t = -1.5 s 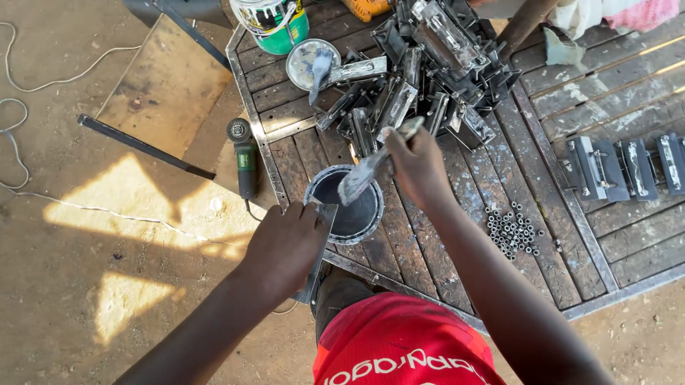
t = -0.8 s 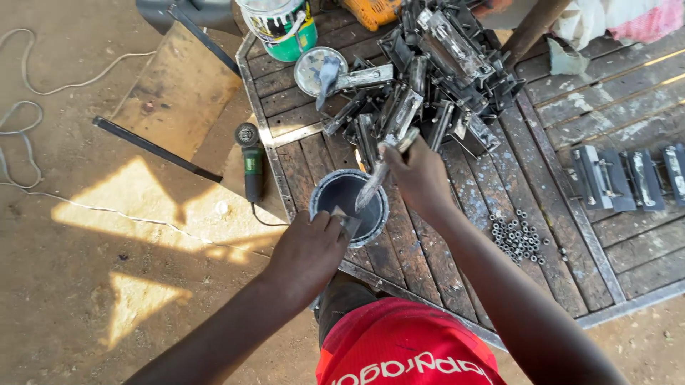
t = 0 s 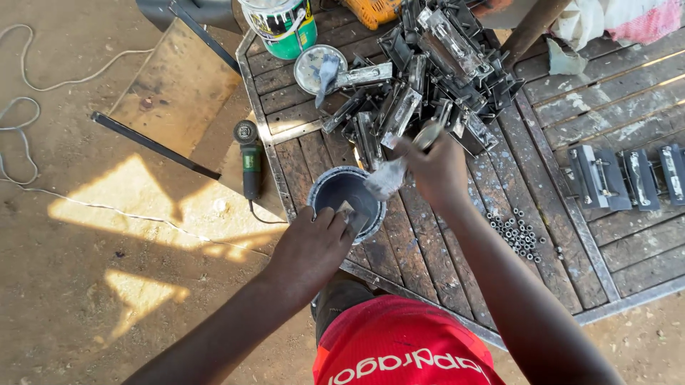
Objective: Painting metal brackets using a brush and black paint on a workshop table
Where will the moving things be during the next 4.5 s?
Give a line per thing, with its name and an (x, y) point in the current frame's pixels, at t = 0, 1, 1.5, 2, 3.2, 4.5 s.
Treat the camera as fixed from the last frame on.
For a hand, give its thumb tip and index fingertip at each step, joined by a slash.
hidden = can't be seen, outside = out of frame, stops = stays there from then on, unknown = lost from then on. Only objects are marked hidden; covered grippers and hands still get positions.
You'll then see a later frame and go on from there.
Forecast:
paintbrush with paint-covered handle: (402, 163) (325, 199) (323, 200) (360, 194) (394, 149) (375, 144)
grey painted metal angle bracket: (345, 227) (302, 266) (300, 262) (309, 248) (328, 213) (315, 214)
left hand: (327, 237)/(345, 230) (288, 262)/(299, 252) (288, 263)/(297, 253) (297, 253)/(305, 243) (315, 226)/(330, 203) (312, 230)/(317, 183)
right hand: (393, 147)/(414, 150) (341, 203)/(338, 193) (339, 197)/(340, 187) (381, 173)/(384, 187) (402, 132)/(401, 143) (385, 137)/(386, 138)

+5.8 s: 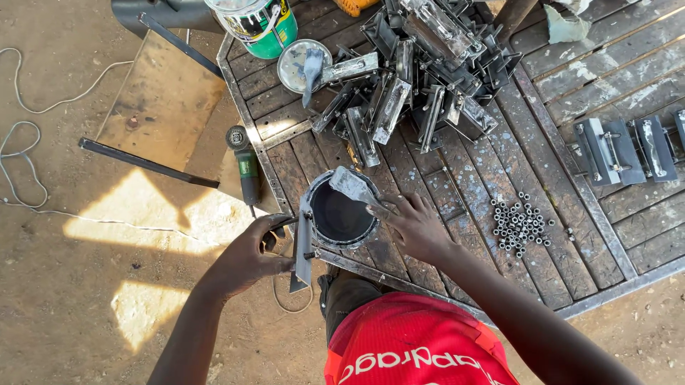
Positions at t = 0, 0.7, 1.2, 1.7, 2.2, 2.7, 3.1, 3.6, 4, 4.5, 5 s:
grey painted metal angle bracket: (303, 249) (314, 248) (302, 223) (317, 214) (321, 213) (326, 211) (330, 215) (334, 215) (330, 212) (335, 209) (333, 204)
metal clamp bar with two bolts: (444, 187) (453, 189) (444, 186) (377, 201) (374, 213) (356, 222) (359, 227) (365, 223) (360, 223) (364, 220) (362, 215)
left hand: (303, 266)/(289, 216) (304, 245)/(304, 257) (287, 218)/(310, 245) (303, 206)/(326, 234) (304, 196)/(328, 226) (307, 194)/(333, 226) (308, 202)/(339, 233) (309, 198)/(336, 230) (304, 193)/(335, 226) (314, 190)/(339, 222) (312, 186)/(344, 221)
right hand: (395, 230)/(373, 212) (451, 203)/(462, 203) (448, 198)/(437, 181) (379, 217)/(368, 196) (388, 223)/(377, 205) (377, 235)/(364, 216) (379, 237)/(362, 216) (387, 238)/(374, 212) (382, 237)/(368, 211) (391, 233)/(376, 208) (379, 226)/(370, 202)

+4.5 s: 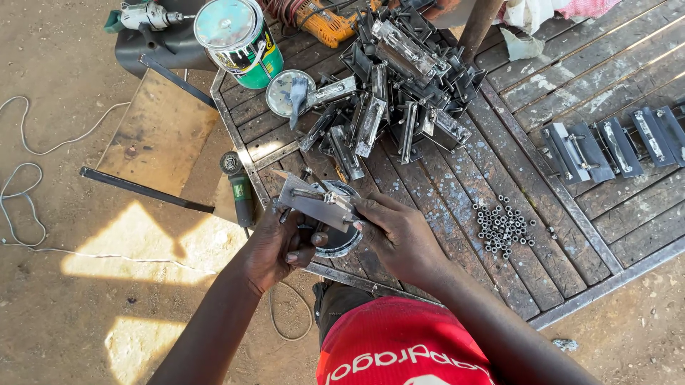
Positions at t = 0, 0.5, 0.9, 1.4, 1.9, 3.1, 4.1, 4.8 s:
grey painted metal angle bracket: (312, 202) (311, 199) (322, 207) (329, 205) (319, 200) (325, 190) (314, 198) (312, 185)
metal clamp bar with two bolts: (334, 201) (331, 194) (339, 194) (345, 203) (331, 203) (336, 187) (362, 180) (361, 187)
left hand: (292, 185)/(318, 216) (291, 182)/(323, 215) (304, 194)/(334, 225) (310, 204)/(340, 227) (302, 192)/(331, 219) (304, 195)/(332, 211) (291, 192)/(327, 223) (288, 184)/(327, 215)
right hand: (364, 219)/(350, 198) (351, 211)/(343, 191) (339, 197)/(347, 198) (335, 199)/(348, 213) (343, 202)/(351, 202) (357, 203)/(349, 192) (366, 192)/(370, 193) (368, 194)/(370, 202)

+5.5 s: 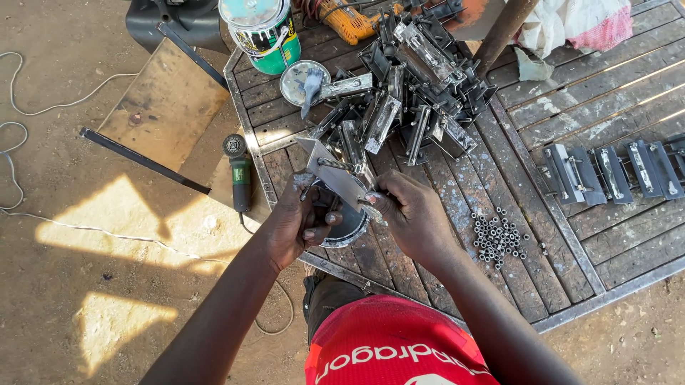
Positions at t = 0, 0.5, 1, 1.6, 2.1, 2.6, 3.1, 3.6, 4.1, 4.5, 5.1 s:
grey painted metal angle bracket: (335, 175) (333, 176) (351, 188) (348, 176) (356, 187) (382, 206) (474, 201) (549, 147) (565, 121) (559, 127) (559, 127)
metal clamp bar with two bolts: (360, 175) (358, 174) (367, 173) (363, 176) (357, 184) (385, 206) (479, 193) (553, 143) (568, 121) (564, 126) (564, 126)
left hand: (309, 168)/(338, 199) (309, 168)/(340, 202) (331, 182)/(357, 218) (332, 183)/(348, 205) (337, 188)/(361, 207) (370, 191)/(387, 218) (429, 194)/(450, 213) (444, 191)/(444, 209) (438, 167)/(439, 180) (422, 161)/(424, 167) (392, 165)/(394, 170)
right hand: (377, 186)/(376, 187) (371, 186)/(372, 189) (369, 164)/(362, 162) (344, 191)/(363, 141) (360, 202)/(385, 131) (398, 229)/(410, 195) (491, 213)/(500, 202) (560, 151)/(567, 153) (565, 122)/(579, 126) (427, 120)/(440, 127) (420, 139)/(431, 137)

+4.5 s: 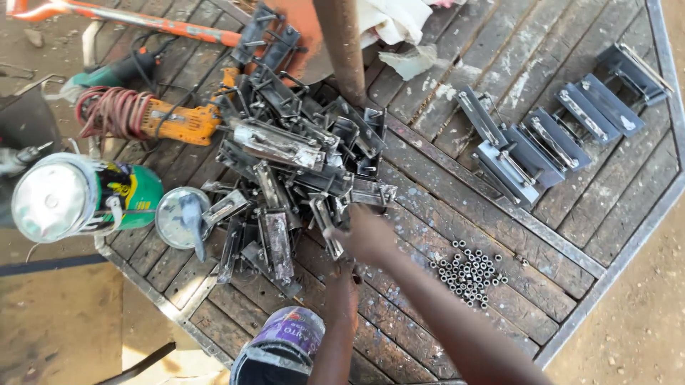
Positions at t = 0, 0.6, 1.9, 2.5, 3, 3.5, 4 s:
metal bracket with whitish patches: (326, 227) (327, 249) (369, 362) (373, 361) (381, 355) (391, 359) (381, 340)
metal clamp bar with two bolts: hidden (336, 233) (391, 336) (373, 337) (382, 334) (400, 340) (400, 307)
left hand: (348, 263)/(355, 261) (313, 312)/(319, 309) (360, 362)/(333, 342) (359, 371)/(360, 348) (371, 365)/(365, 346) (383, 372)/(376, 349) (365, 350)/(359, 333)
right hand: (323, 233)/(346, 216) (328, 262)/(342, 237) outside/(378, 382) (372, 384)/(384, 367) (379, 383)/(389, 370) (399, 378)/(399, 375) (383, 358)/(388, 317)

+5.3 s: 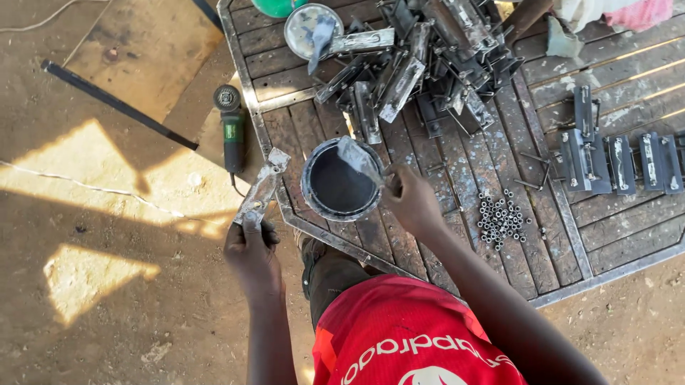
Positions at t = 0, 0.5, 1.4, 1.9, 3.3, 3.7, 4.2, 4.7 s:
paintbrush with paint-covered handle: (369, 169) (368, 147) (338, 170) (340, 172) (356, 201) (367, 202) (381, 173) (404, 167)
metal bracket with whitish patches: (261, 190) (252, 188) (240, 189) (233, 188) (261, 178) (266, 186) (267, 191) (277, 189)
left hand: (247, 218)/(259, 224) (230, 217)/(243, 219) (216, 214)/(228, 218) (210, 212)/(223, 216) (240, 203)/(254, 207) (246, 211)/(258, 216) (249, 214)/(263, 219) (255, 213)/(270, 219)
right hand: (382, 194)/(386, 178) (394, 157)/(393, 143) (336, 175)/(334, 164) (333, 172)/(337, 168) (365, 208)/(362, 201) (373, 202)/(368, 198) (394, 172)/(393, 168) (416, 170)/(413, 163)

